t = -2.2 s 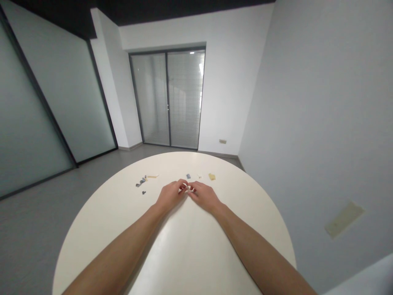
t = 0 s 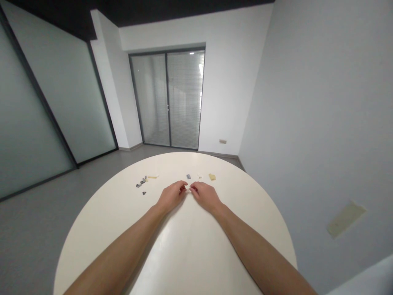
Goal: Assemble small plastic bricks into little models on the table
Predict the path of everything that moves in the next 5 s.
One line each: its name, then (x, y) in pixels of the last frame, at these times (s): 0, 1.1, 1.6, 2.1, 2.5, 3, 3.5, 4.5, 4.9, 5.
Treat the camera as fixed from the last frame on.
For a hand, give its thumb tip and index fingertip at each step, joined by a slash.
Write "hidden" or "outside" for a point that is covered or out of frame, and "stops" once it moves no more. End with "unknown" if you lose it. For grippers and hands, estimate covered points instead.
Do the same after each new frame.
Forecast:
white brick assembly: (188, 188) (189, 189) (197, 182) (202, 174) (201, 175) (196, 176) (194, 178) (193, 176) hidden hidden
right hand: (191, 189)/(191, 189) (194, 190)/(190, 189) (202, 183)/(199, 181) (202, 173)/(202, 173) (202, 173)/(201, 174) (202, 175)/(201, 173) (196, 181)/(193, 182) (195, 181)/(191, 179) stops

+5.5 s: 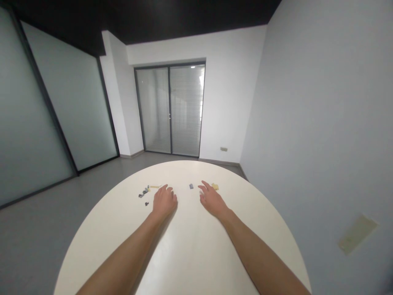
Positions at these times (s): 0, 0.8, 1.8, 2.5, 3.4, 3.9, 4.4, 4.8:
long tan plate: (154, 187) hidden (192, 202) (193, 200) stops
left hand: (174, 194)/(172, 189) (172, 197)/(169, 194) (186, 203)/(191, 197) (186, 202)/(189, 202) stops
right hand: (202, 195)/(199, 187) (199, 204)/(192, 204) (196, 201)/(195, 203) stops

